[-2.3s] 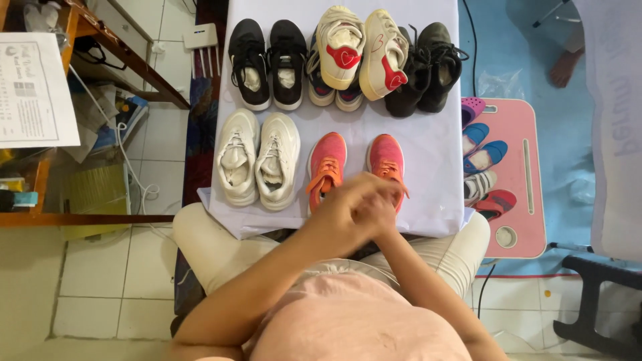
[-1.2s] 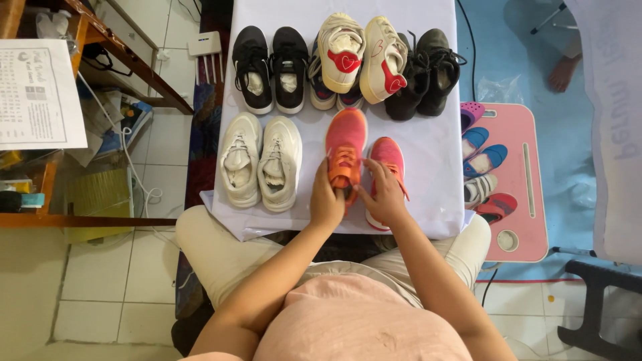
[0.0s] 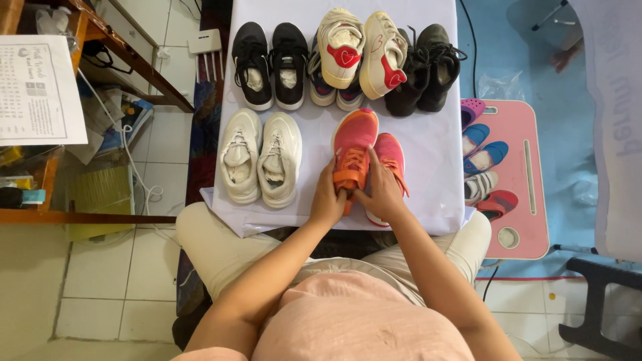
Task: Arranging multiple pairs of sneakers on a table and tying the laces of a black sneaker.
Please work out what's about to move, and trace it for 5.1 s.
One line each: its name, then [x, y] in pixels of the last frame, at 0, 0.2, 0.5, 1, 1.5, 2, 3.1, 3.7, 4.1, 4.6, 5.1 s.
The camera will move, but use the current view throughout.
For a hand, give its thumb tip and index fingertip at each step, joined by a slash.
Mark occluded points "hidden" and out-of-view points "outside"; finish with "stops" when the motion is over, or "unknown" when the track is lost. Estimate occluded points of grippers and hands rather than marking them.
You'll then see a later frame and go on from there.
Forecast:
pink and orange sneaker: [353, 156] [343, 162] [339, 167] [343, 235] [343, 235] [343, 235] [343, 235] [343, 235] [347, 158] [354, 143] [365, 140]
left hand: [341, 187]/[332, 158] [336, 183]/[326, 161] [337, 182]/[323, 164] [343, 228]/[328, 185] [353, 289]/[335, 254] [341, 287]/[325, 250] [349, 209]/[334, 168] [346, 208]/[333, 168] [348, 176]/[330, 140] [352, 172]/[339, 142] [354, 173]/[349, 145]
right hand: [354, 191]/[369, 144] [349, 189]/[354, 158] [376, 179]/[371, 170] [423, 201]/[423, 199] [422, 250]/[428, 234] [416, 252]/[422, 236] [425, 189]/[430, 178] [435, 183]/[433, 176] [386, 163]/[384, 151] [363, 170]/[373, 150] [364, 182]/[380, 139]

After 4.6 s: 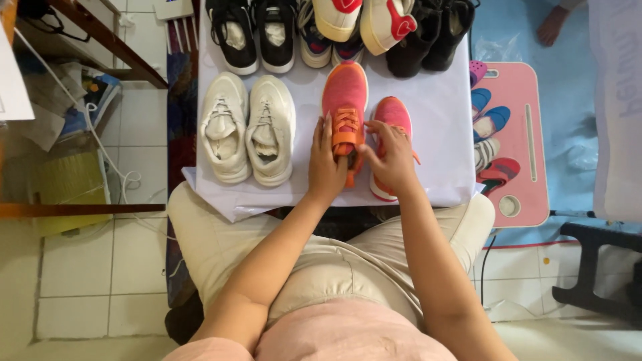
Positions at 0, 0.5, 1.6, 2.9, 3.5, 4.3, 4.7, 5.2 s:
pink and orange sneaker: [345, 116] [357, 112] [354, 124] [357, 118] [359, 121] [360, 124] [360, 123] [366, 121]
left hand: [343, 150]/[327, 116] [345, 152]/[339, 118] [352, 156]/[325, 116] [364, 148]/[325, 104] [363, 154]/[329, 110] [362, 153]/[329, 116] [365, 152]/[327, 116] [367, 151]/[331, 113]
right hand: [356, 147]/[366, 124] [356, 161]/[373, 111] [363, 165]/[371, 141] [365, 160]/[392, 107] [372, 163]/[391, 109] stops

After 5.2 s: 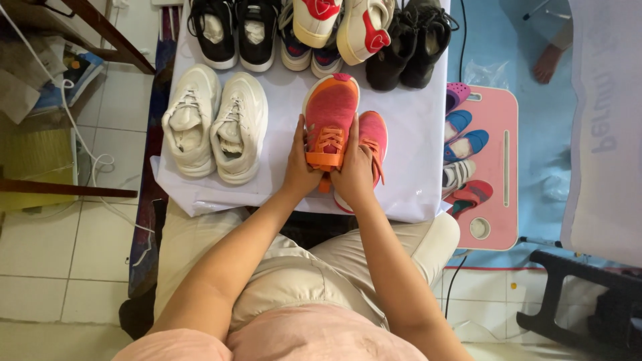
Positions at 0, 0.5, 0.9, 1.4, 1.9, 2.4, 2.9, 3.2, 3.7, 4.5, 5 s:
left hand: [332, 158]/[297, 116] [334, 153]/[300, 111] [335, 150]/[315, 121] [333, 151]/[313, 121] [333, 150]/[312, 123] [336, 156]/[311, 124] stops

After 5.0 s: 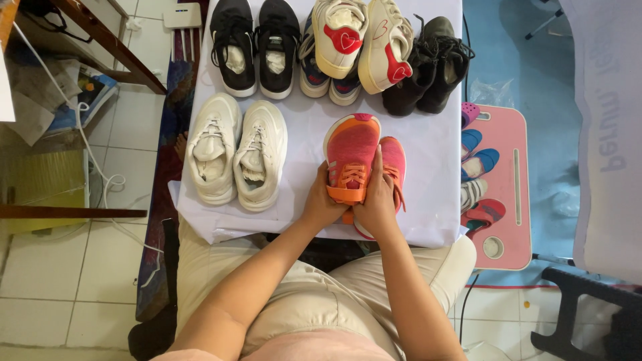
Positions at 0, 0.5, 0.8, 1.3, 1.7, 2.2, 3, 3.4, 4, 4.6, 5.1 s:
left hand: [358, 196]/[331, 159] [356, 192]/[331, 159] [355, 192]/[331, 159] [355, 191]/[332, 156] [355, 190]/[333, 155] [356, 189]/[306, 146] [352, 183]/[322, 142] [350, 188]/[324, 145] [356, 184]/[322, 144] stops

